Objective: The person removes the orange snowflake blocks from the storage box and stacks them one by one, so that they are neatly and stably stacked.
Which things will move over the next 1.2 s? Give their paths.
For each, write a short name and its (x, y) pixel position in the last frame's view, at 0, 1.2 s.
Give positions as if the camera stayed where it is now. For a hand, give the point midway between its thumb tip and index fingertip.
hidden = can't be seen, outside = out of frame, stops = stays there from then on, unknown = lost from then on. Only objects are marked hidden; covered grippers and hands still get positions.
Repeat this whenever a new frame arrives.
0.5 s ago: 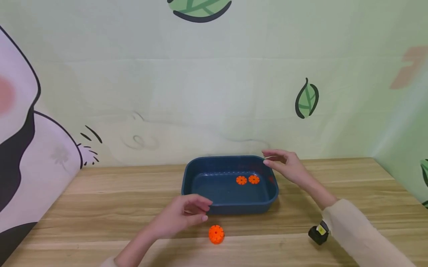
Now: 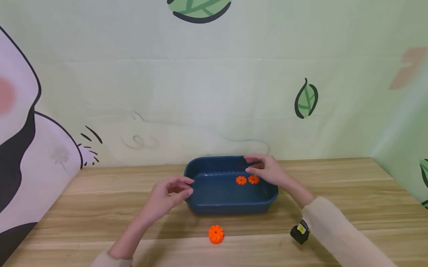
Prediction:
left hand: (193, 183) (190, 174)
right hand: (241, 162) (234, 176)

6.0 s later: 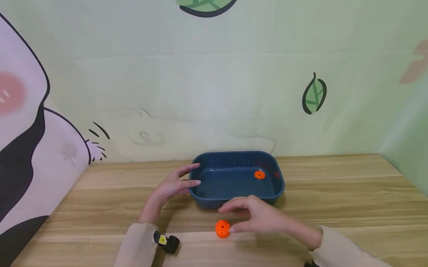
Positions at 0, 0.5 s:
right hand: (221, 213) (233, 185)

